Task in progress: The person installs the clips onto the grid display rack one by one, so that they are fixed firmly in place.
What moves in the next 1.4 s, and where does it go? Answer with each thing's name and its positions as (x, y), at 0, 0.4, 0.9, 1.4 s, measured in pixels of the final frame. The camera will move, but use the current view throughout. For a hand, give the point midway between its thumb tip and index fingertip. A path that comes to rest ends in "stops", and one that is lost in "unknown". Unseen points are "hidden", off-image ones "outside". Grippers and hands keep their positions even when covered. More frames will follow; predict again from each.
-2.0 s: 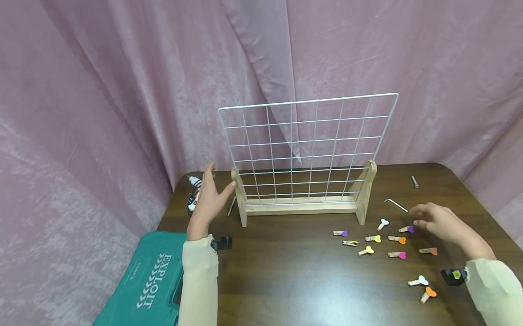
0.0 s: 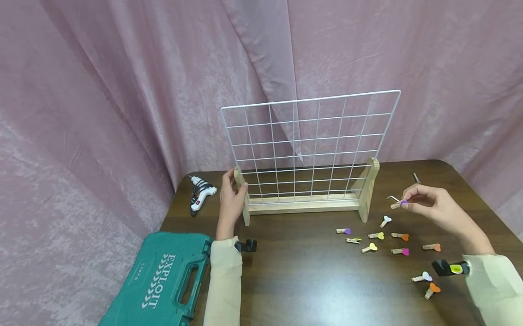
purple heart wooden clip: (399, 204) (391, 193) (372, 169) (347, 147)
right hand: (400, 204) (392, 193) (373, 170) (348, 148)

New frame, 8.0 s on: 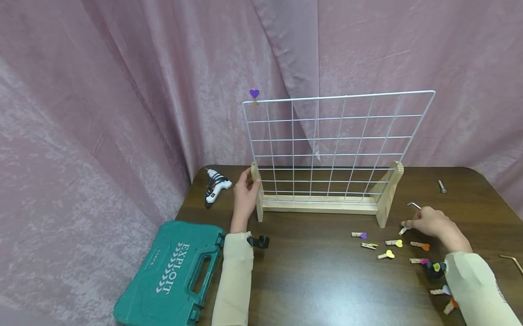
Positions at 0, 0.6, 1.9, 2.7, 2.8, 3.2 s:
white heart wooden clip: (404, 229) (403, 230) (418, 181) (410, 153) (404, 147) (371, 115)
right hand: (406, 227) (405, 230) (415, 178) (409, 149) (405, 143) (373, 115)

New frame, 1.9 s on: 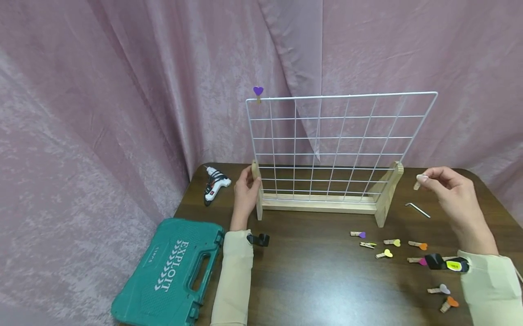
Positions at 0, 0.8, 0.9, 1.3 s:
white heart wooden clip: (420, 181) (414, 153) (409, 147) (378, 115)
right hand: (415, 179) (411, 149) (408, 143) (378, 115)

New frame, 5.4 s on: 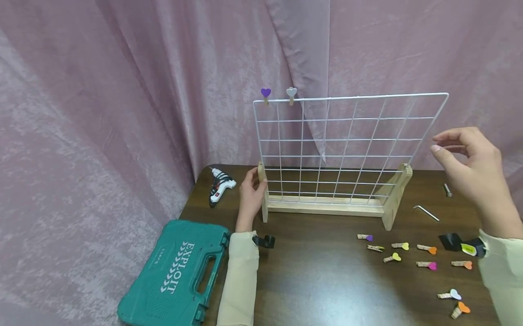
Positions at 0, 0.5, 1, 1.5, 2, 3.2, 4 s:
orange heart wooden clip: (428, 248) (428, 248) (428, 248) (427, 248) (426, 249) (399, 192) (351, 122)
right hand: (431, 144) (435, 190) (428, 237) (427, 250) (426, 253) (400, 192) (352, 121)

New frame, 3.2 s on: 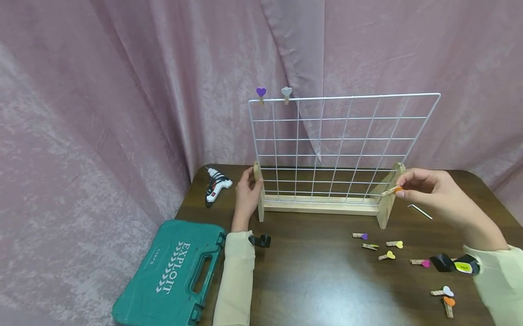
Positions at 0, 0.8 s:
orange heart wooden clip: (392, 190) (345, 122)
right hand: (394, 191) (346, 121)

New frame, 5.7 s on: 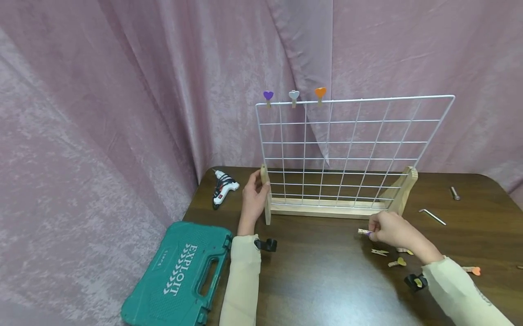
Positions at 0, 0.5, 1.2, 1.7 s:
purple heart wooden clip: (365, 232) (364, 217) (354, 182) (351, 131)
right hand: (367, 233) (367, 218) (356, 180) (351, 128)

